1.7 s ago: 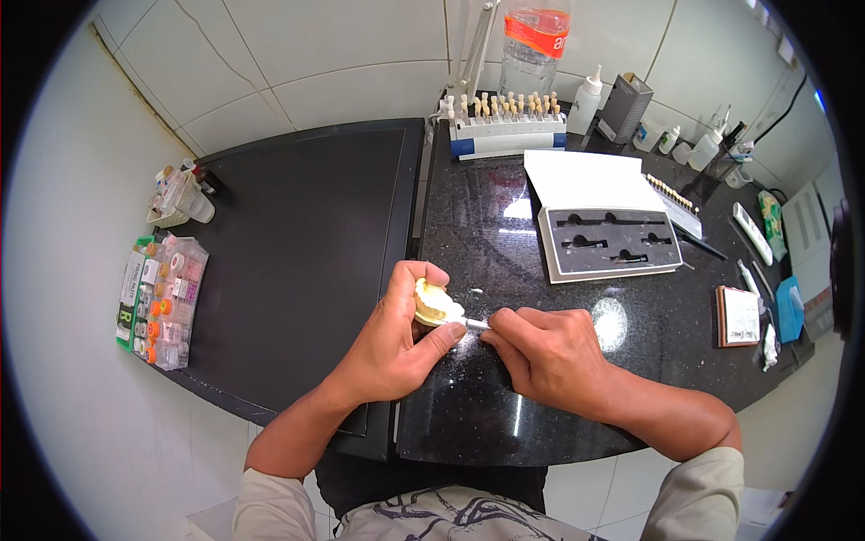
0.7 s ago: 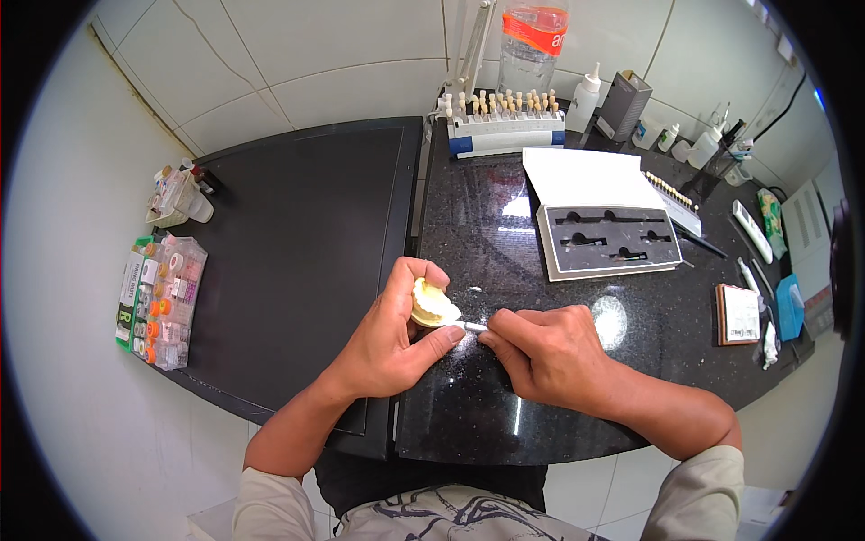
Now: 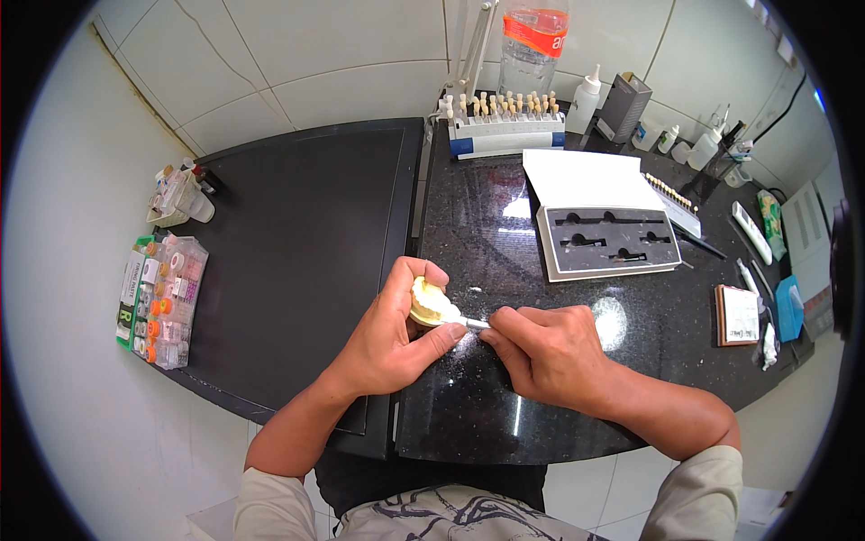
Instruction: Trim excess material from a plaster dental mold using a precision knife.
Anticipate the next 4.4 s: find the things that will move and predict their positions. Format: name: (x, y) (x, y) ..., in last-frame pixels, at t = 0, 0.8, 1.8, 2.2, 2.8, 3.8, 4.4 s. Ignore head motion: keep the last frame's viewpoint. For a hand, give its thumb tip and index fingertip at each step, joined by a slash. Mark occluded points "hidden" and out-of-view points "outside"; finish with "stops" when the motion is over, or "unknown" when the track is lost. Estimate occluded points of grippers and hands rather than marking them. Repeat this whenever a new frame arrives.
yellow plaster dental mold: (432, 303) (434, 311) (448, 343) (447, 342) (454, 347) stops
silver precision knife: (478, 325) (486, 322) (482, 343) (484, 340) (480, 344) (472, 345) (471, 345)
left hand: (461, 331)/(442, 283) (469, 346)/(460, 289) (471, 399)/(458, 328) (471, 399)/(457, 329) (477, 403)/(459, 331) stops
right hand: (486, 337)/(509, 339) (496, 330)/(500, 320) (474, 366)/(508, 351) (485, 349)/(509, 341) (470, 374)/(492, 340) (486, 364)/(495, 347) (486, 365)/(495, 349)

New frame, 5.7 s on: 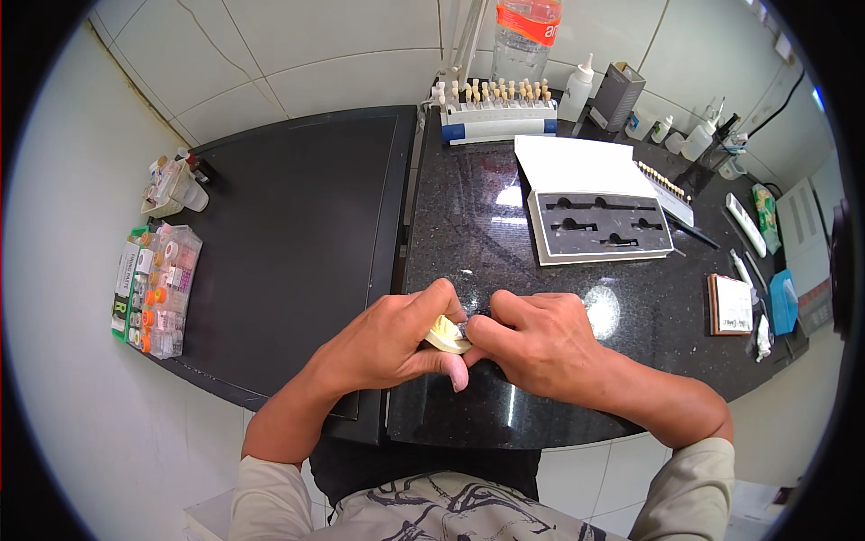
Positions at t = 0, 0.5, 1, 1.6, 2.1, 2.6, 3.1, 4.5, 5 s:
yellow plaster dental mold: (446, 335) (447, 336) (440, 300) (419, 280) (408, 296) (415, 295) (421, 301) stops
silver precision knife: (461, 327) (462, 327) (488, 286) (498, 275) (487, 282) (465, 312) stops
left hand: (467, 390)/(451, 320) (466, 388)/(451, 321) (468, 343)/(457, 283) (448, 308)/(442, 251) (457, 320)/(417, 274) (457, 310)/(433, 280) (450, 313)/(436, 285) (448, 305)/(437, 282) unknown
right hand: (479, 346)/(482, 332) (474, 347)/(480, 333) (493, 303)/(488, 280) (503, 291)/(489, 258) (498, 309)/(481, 281) (479, 332)/(465, 309) (474, 336)/(465, 314) stops

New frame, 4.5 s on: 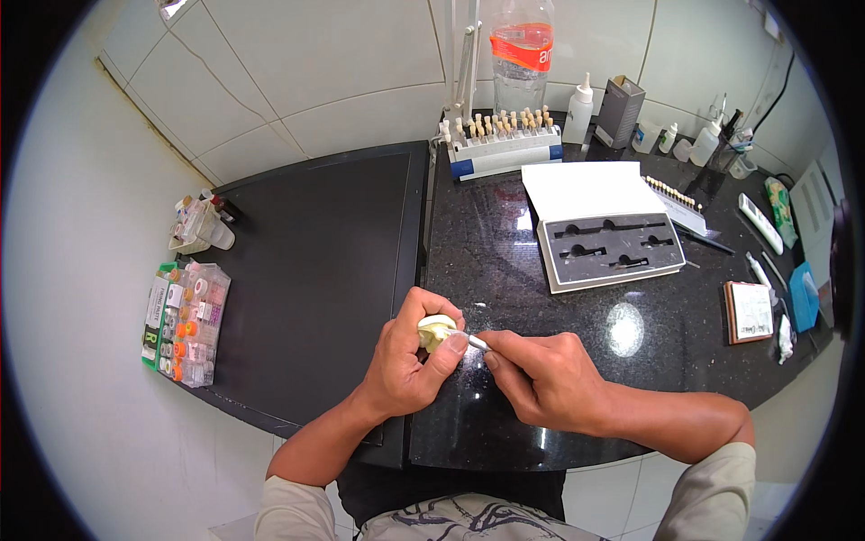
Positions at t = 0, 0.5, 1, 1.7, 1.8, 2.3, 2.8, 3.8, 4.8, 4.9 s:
right hand: (489, 364)/(484, 346) (487, 366)/(482, 347) (487, 363)/(482, 346) (487, 361)/(481, 345) (487, 362)/(481, 346) (485, 364)/(481, 349) (483, 365)/(478, 345) (482, 361)/(486, 354) (484, 356)/(496, 363) (484, 356)/(496, 361)

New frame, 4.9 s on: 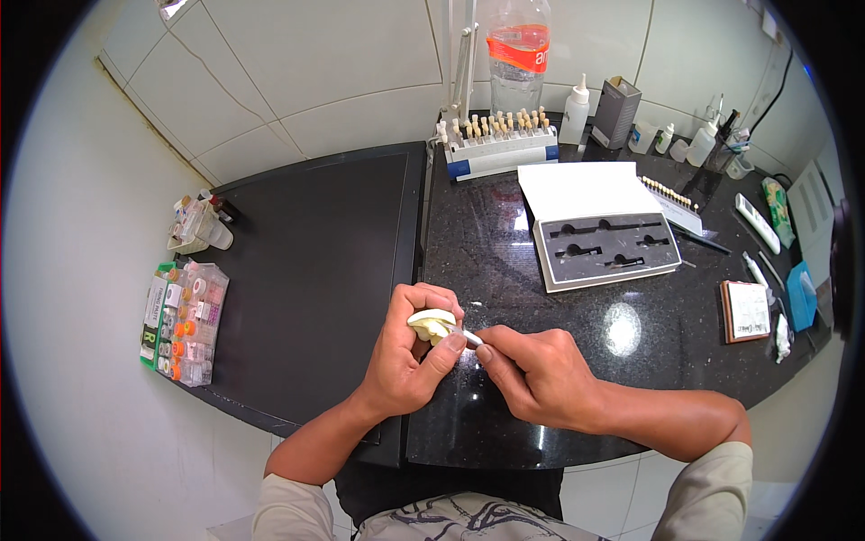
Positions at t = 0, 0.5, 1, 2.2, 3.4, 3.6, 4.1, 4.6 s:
silver precision knife: (473, 338) (472, 342) (472, 340) (493, 315) (487, 329) stops
left hand: (457, 339)/(446, 308) (460, 340)/(441, 313) (460, 334)/(441, 309) (460, 330)/(450, 267) (469, 335)/(457, 269) (469, 336)/(458, 268) (467, 333)/(461, 290) (468, 333)/(459, 298)
right hand: (480, 355)/(492, 360) (479, 359)/(493, 365) (479, 357)/(489, 358) (500, 325)/(511, 319) (498, 340)/(503, 329) stops

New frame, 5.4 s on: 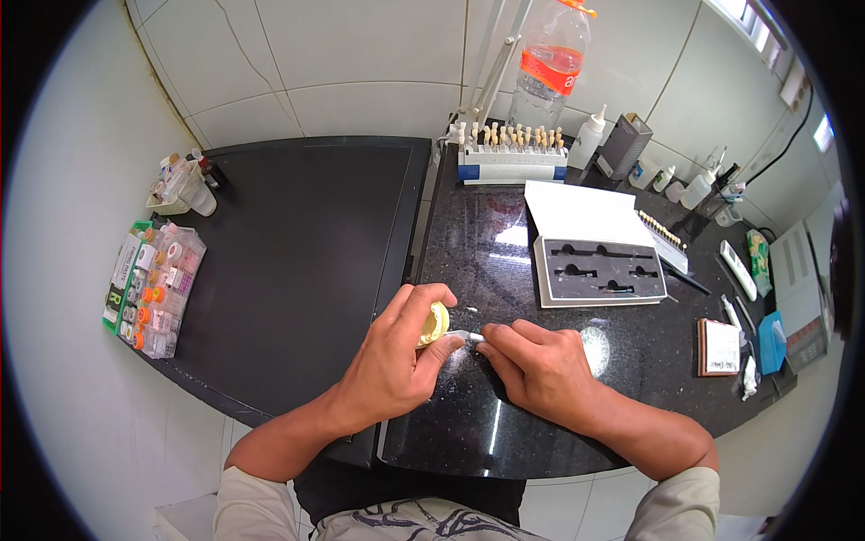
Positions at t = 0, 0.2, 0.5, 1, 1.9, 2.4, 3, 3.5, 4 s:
yellow plaster dental mold: (432, 323) (432, 324) (431, 324) (431, 321) (432, 327) (430, 327) (431, 320) (437, 305) (442, 297)
silver precision knife: (474, 337) (474, 337) (475, 337) (474, 339) (474, 339) (472, 338) (472, 330) (476, 317) (480, 306)
left hand: (456, 337)/(450, 302) (457, 337)/(451, 304) (458, 338)/(450, 305) (462, 338)/(453, 291) (460, 339)/(452, 309) (457, 339)/(449, 309) (457, 331)/(448, 305) (461, 314)/(449, 290) (467, 304)/(452, 281)
right hand: (487, 351)/(490, 340) (486, 351)/(490, 340) (486, 351)/(489, 337) (487, 352)/(490, 341) (486, 353)/(488, 339) (482, 352)/(487, 340) (485, 347)/(487, 333) (484, 333)/(491, 323) (487, 323)/(494, 316)

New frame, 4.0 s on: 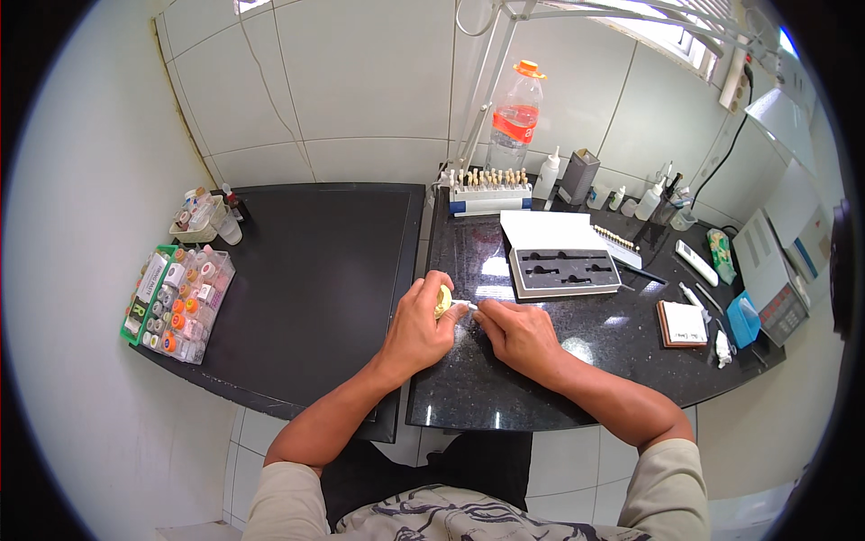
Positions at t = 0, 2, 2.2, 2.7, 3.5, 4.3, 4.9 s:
silver precision knife: (472, 306) (499, 290) (498, 292) (488, 306) (482, 320) stops
left hand: (462, 304)/(449, 287) (436, 292)/(448, 269) (436, 290)/(448, 269) (453, 311)/(447, 275) (460, 329)/(452, 290) stops
right hand: (478, 318)/(483, 313) (502, 298)/(492, 305) (501, 302)/(493, 307) (497, 316)/(495, 311) (491, 329)/(492, 322) stops

